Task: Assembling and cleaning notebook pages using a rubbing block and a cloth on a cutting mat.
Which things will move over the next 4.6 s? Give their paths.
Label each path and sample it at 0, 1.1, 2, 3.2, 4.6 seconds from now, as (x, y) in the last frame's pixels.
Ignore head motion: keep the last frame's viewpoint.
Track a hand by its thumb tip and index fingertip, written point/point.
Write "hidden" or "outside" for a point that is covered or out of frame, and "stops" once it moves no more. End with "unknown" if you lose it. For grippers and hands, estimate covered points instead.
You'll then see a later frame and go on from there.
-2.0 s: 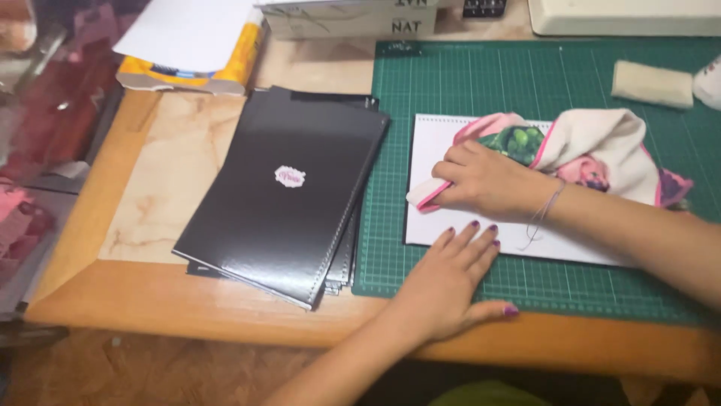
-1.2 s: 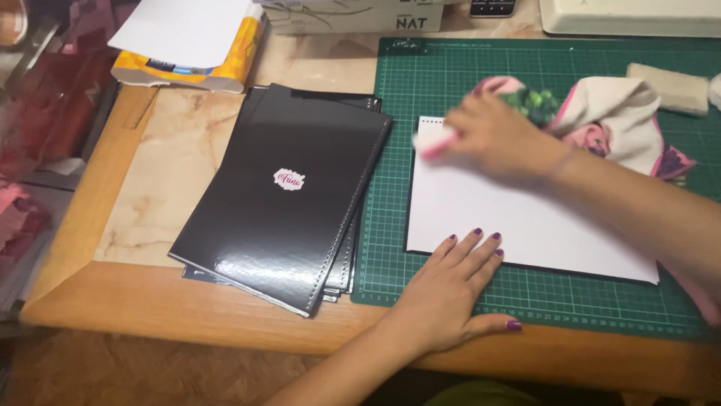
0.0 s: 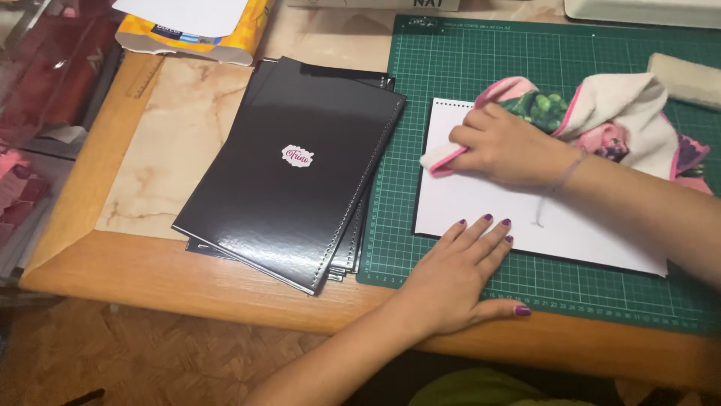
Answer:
pink and white printed cloth: (591, 126) (660, 105) outside outside outside
left hand: (523, 310)/(510, 239) (457, 162)/(453, 119) (457, 161)/(448, 112) (450, 164)/(446, 115) (432, 116)/(418, 88)
right hand: (452, 166)/(443, 162) (477, 117)/(477, 110) (636, 145)/(637, 149) (720, 185)/(681, 175) (669, 206)/(689, 150)

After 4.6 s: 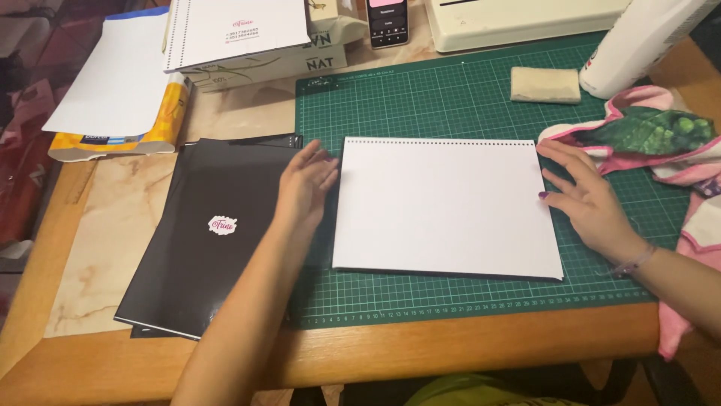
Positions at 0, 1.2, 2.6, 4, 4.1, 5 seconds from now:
white-lined punched notebook cover: (443, 206) (424, 135) (368, 108) (66, 119) (64, 111) (118, 92)
left hand: (330, 166)/(319, 142) (331, 150)/(330, 143) (319, 194)/(323, 180) (80, 186)/(81, 181) (74, 172)/(75, 165) (230, 128)/(202, 107)
right hand: (543, 198)/(540, 149) (513, 108)/(506, 97) (452, 78)/(440, 58) (105, 138)/(108, 110) (106, 139)/(112, 109) (314, 137)/(300, 121)

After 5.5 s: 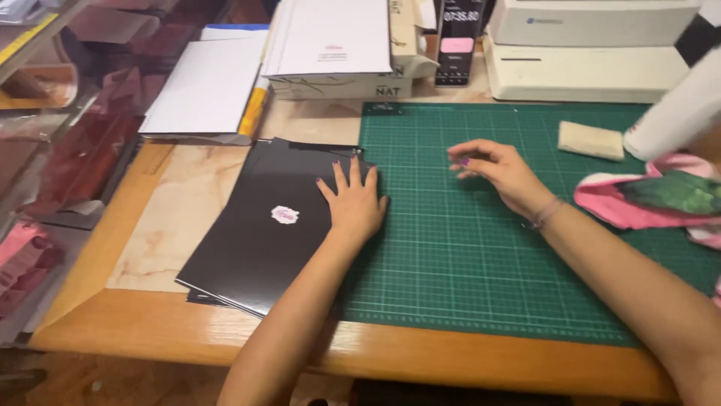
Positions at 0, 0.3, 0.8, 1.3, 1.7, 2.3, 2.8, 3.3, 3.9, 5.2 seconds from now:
black notebook cover with logo and grey inside: (282, 226) (270, 232) (267, 233) (376, 155) (467, 158) (467, 223) stops
left hand: (385, 201)/(373, 170) (399, 204)/(391, 176) (336, 193)/(337, 181) (461, 149)/(472, 143) (494, 95)/(511, 50) (465, 204)/(459, 173) (466, 204)/(458, 171) (462, 203)/(455, 173) (462, 199)/(446, 167) (393, 195)/(390, 169)
right hand: (463, 163)/(451, 150) (436, 170)/(424, 156) (395, 175)/(383, 162) (456, 158)/(474, 89) (545, 181)/(532, 163) (555, 199)/(567, 214) (502, 211)/(497, 182) (472, 199)/(466, 173) stops

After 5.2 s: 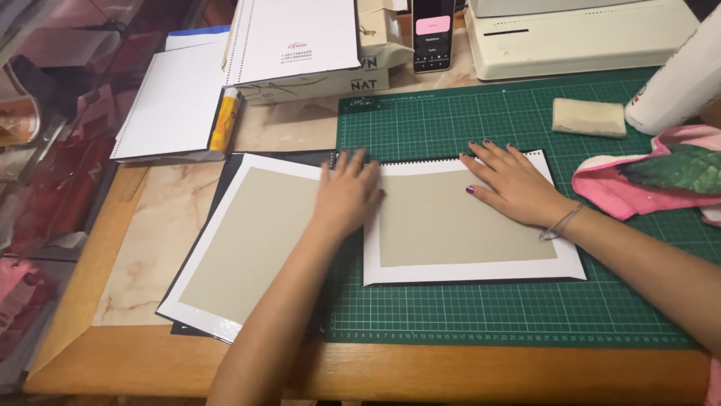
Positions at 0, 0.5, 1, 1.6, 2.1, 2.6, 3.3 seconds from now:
white punched sheet with pink logo: (295, 32) (295, 32) (295, 32) (295, 32) (295, 32) (291, 25) (307, 23)
left hand: (382, 192)/(376, 163) (345, 168)/(338, 142) (345, 166)/(338, 143) (343, 163)/(342, 142) (347, 162)/(341, 143) (345, 159)/(339, 139) (347, 148)/(335, 131)
right hand: (468, 189)/(459, 160) (469, 189)/(459, 161) (466, 188)/(461, 162) (422, 141)/(419, 130) (408, 130)/(405, 119) (350, 58)/(356, 66) (374, 47)/(378, 53)

